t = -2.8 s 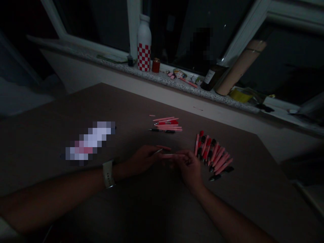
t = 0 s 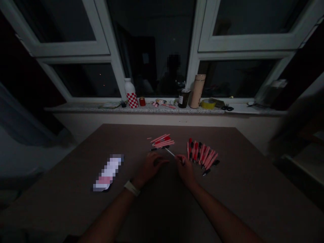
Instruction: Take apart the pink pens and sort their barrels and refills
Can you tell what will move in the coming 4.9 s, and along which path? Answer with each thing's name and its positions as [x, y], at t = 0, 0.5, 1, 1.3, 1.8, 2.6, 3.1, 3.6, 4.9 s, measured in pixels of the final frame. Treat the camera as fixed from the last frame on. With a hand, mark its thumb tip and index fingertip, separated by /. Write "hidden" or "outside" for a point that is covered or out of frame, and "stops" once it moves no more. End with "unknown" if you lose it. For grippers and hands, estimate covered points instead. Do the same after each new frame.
pink pen barrel: [164, 161] [164, 161] [164, 161] [164, 161] [163, 161] [160, 155] [159, 153] [162, 157] [160, 154]
left hand: [165, 161]/[164, 157] [165, 163]/[165, 162] [159, 156]/[160, 155] [159, 156]/[161, 155] [161, 158]/[162, 157] [160, 157]/[160, 156] [157, 154]/[157, 153] [160, 157]/[162, 156] [157, 155]/[159, 154]

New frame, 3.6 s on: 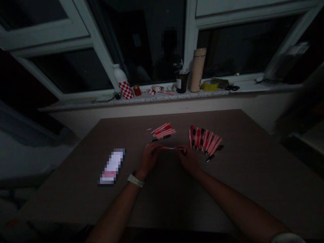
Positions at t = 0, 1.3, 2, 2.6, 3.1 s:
pink pen cap: [183, 150] hidden [174, 155] stops
left hand: [160, 148]/[163, 147] [157, 146]/[160, 145] [162, 151]/[164, 151] [163, 150]/[163, 151] [166, 153]/[166, 150]
right hand: [177, 149]/[175, 149] [176, 149]/[173, 145] [171, 155]/[169, 152] stops

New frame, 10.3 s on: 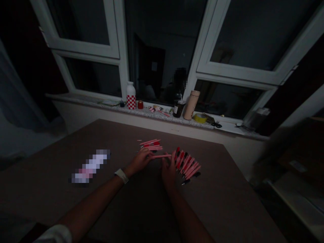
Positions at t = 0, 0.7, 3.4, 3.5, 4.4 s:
pink pen barrel: [157, 157] [150, 143] hidden hidden hidden
pink pen cap: [167, 156] [157, 140] hidden hidden hidden
black pen with clear barrel: hidden hidden [179, 152] [176, 150] [151, 162]
left hand: [154, 157]/[153, 157] [146, 143]/[146, 143] [181, 156]/[179, 157] [176, 156]/[173, 158] [144, 163]/[146, 161]

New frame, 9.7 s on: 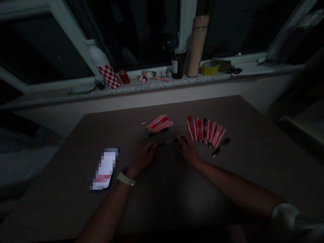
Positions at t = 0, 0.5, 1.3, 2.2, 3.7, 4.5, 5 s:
black pen with clear barrel: [168, 142] [169, 142] [169, 142] [168, 142] [179, 137] [176, 138] [176, 139]
left hand: [157, 144]/[157, 149] [158, 145]/[158, 148] [159, 146]/[159, 147] [157, 144]/[157, 151] [149, 144]/[151, 143] stops
right hand: [178, 136]/[176, 139] [178, 135]/[176, 139] [179, 136]/[176, 139] [178, 136]/[176, 139] [190, 133]/[188, 136] [188, 134]/[186, 137] [188, 135]/[185, 137]

